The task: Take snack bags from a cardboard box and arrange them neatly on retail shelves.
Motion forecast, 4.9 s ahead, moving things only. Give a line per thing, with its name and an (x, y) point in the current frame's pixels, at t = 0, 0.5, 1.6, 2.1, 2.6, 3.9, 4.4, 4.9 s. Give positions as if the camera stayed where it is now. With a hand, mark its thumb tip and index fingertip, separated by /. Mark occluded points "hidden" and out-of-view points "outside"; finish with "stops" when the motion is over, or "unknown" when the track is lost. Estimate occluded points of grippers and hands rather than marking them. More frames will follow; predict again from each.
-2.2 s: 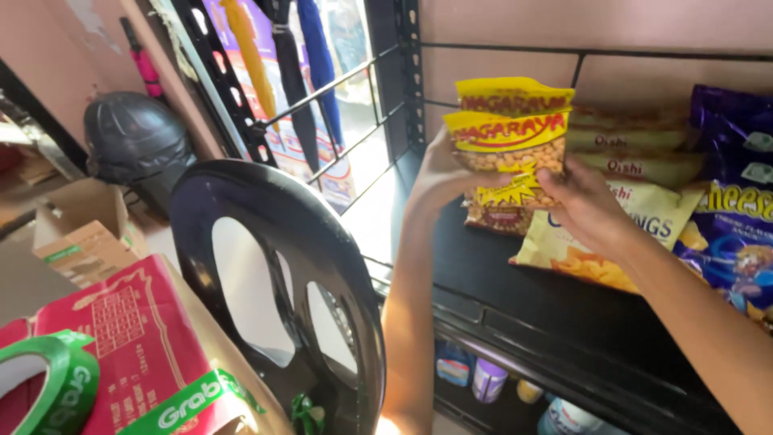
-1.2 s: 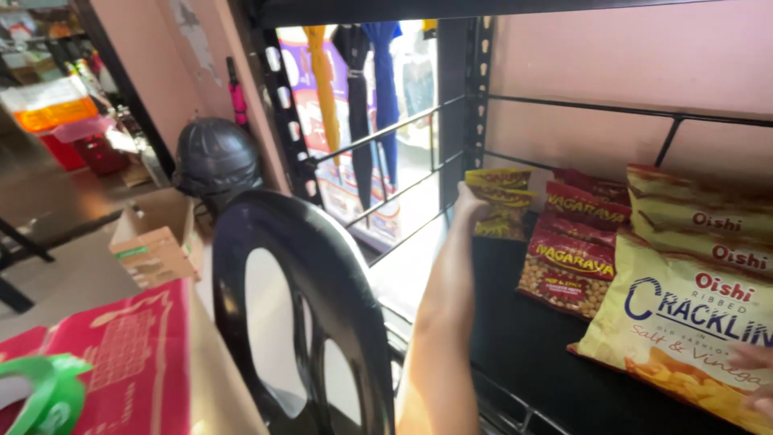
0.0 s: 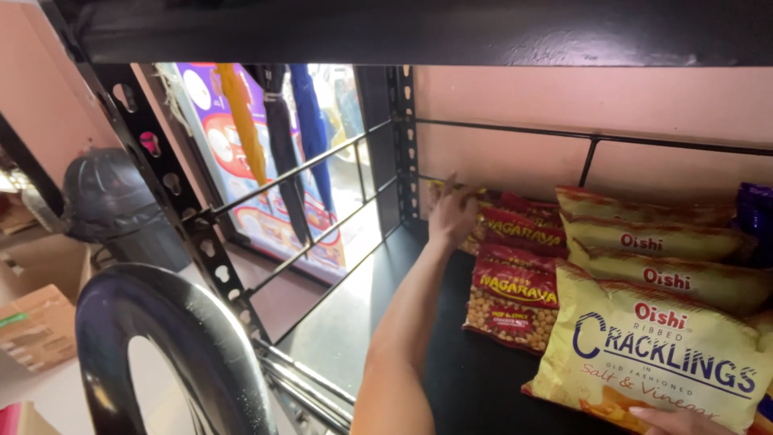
yellow Nagaraya bags: (457, 201) (455, 195) (470, 209) (461, 205) (463, 208) (473, 227) stops
left hand: (479, 203)/(474, 182) (480, 194)/(489, 186) (459, 195)/(428, 193) (483, 208)/(444, 191) (488, 209)/(462, 181) unknown
right hand: (655, 420)/(639, 401) (573, 344)/(560, 315) (588, 373)/(575, 344) (547, 388)/(531, 329) (536, 373)/(525, 314) unknown

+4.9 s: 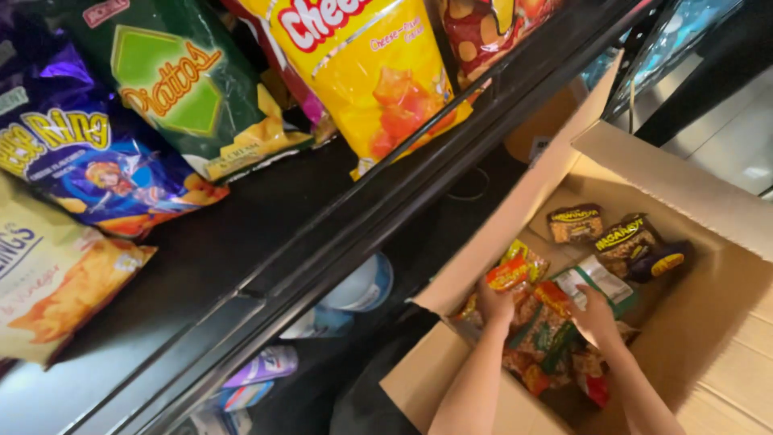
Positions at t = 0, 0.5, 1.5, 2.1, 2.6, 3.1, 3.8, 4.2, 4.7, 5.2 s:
yellow Nagaraya bags: hidden hidden hidden hidden hidden hidden (565, 302) (539, 306) (545, 300) (665, 340)
orange Nagaraya bags: (505, 277) (511, 283) (533, 272) (550, 270) (531, 273) (532, 283) hidden hidden hidden hidden
left hand: (504, 288)/(488, 271) (507, 301)/(488, 274) (532, 282)/(521, 283) (555, 284)/(527, 271) (534, 287)/(513, 282) (531, 297)/(514, 290) (551, 307)/(549, 305) (533, 316)/(524, 316) (537, 318)/(530, 318) (597, 342)/(598, 321)
right hand: (567, 299)/(579, 282) (529, 282)/(538, 265) (632, 260)/(620, 256) (592, 294)/(582, 289) (515, 319)/(520, 303) (545, 362)/(540, 341) (590, 306)/(591, 282) (568, 311)/(569, 314) (575, 297)/(576, 291) (700, 358)/(683, 329)

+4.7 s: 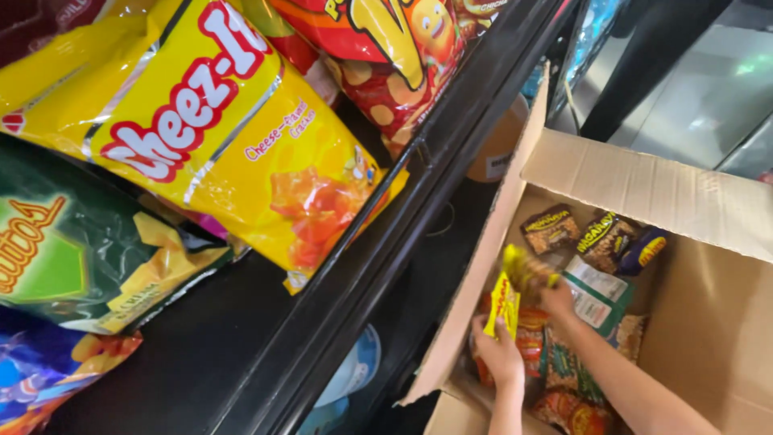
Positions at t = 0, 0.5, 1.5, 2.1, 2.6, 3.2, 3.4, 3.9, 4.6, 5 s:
yellow Nagaraya bags: (507, 296) (597, 310) outside hidden hidden outside outside outside outside outside
left hand: (500, 318)/(494, 320) (543, 333)/(542, 311) outside unknown
right hand: (537, 285)/(537, 278) (632, 324)/(613, 300) outside unknown

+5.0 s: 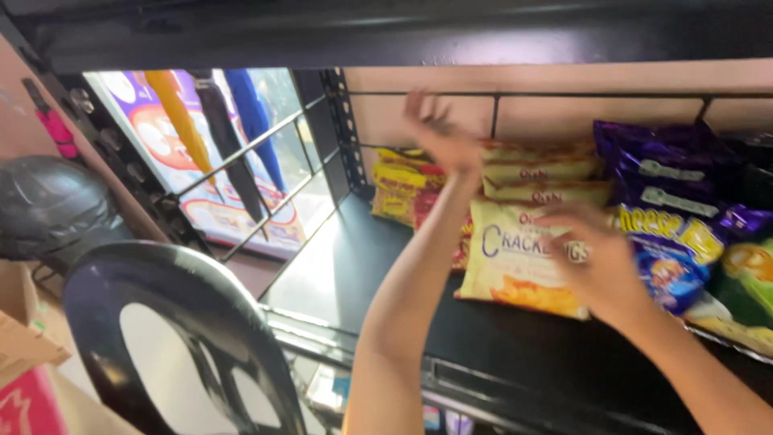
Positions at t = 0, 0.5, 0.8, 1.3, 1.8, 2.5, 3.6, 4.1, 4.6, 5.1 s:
orange Nagaraya bags: hidden hidden outside outside outside outside outside outside outside (595, 209)
left hand: (436, 118)/(418, 95) outside outside outside outside outside outside outside outside (586, 136)/(558, 141)
right hand: (546, 253)/(541, 229) outside outside outside outside outside outside outside outside (583, 243)/(632, 182)

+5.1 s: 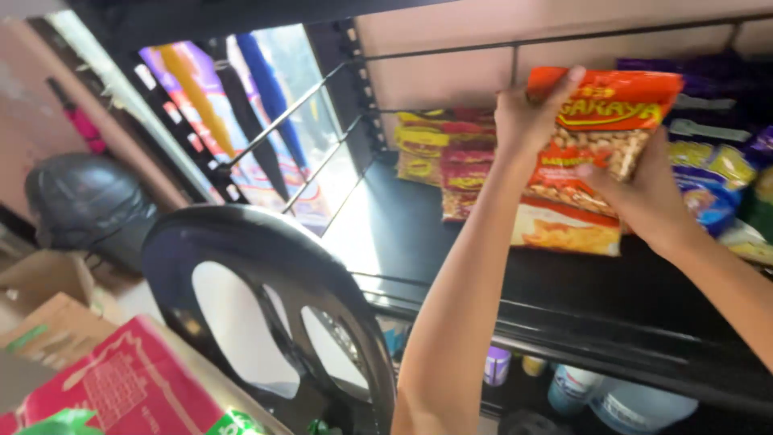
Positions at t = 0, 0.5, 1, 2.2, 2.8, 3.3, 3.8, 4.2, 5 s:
orange Nagaraya bags: (594, 143) (403, 151) (405, 159) (409, 146) (405, 149) (410, 150) (410, 150) hidden hidden
left hand: (581, 73)/(558, 83) (359, 94)/(362, 117) (359, 117)/(373, 139) (387, 136)/(381, 155) (390, 143)/(384, 159) (428, 87)/(411, 87) outside outside outside
right hand: (582, 172)/(625, 111) (403, 183)/(411, 153) (412, 216)/(413, 177) (421, 204)/(400, 188) (414, 207)/(400, 187) (511, 216)/(495, 197) unknown

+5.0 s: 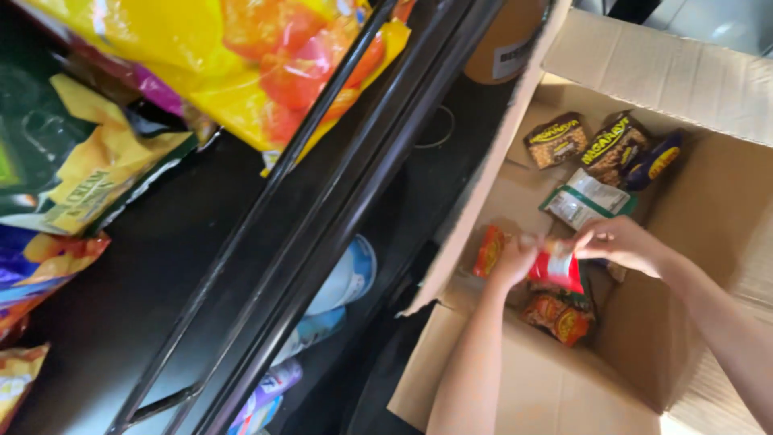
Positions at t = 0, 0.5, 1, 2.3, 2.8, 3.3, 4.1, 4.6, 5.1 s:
orange Nagaraya bags: (557, 318) (560, 320) (578, 274) (526, 245) (618, 247) (589, 254) (582, 261) (533, 242) (539, 249)
small red snack packet: (553, 265) (513, 230) (524, 212) stops
left hand: (543, 244)/(537, 243) (523, 233)/(497, 213) (526, 223)/(508, 209) (509, 223)/(508, 215) (573, 239)/(579, 239) (590, 242)/(586, 235) (557, 224)/(563, 228) (525, 225)/(521, 233) (532, 228)/(527, 236)
right hand: (579, 255)/(575, 254) (552, 305)/(567, 310) (574, 277)/(570, 261) (552, 290)/(546, 267) (647, 254)/(629, 238) (614, 245)/(629, 221) (601, 244)/(597, 237) (621, 177)/(619, 172) (600, 182)/(595, 177)

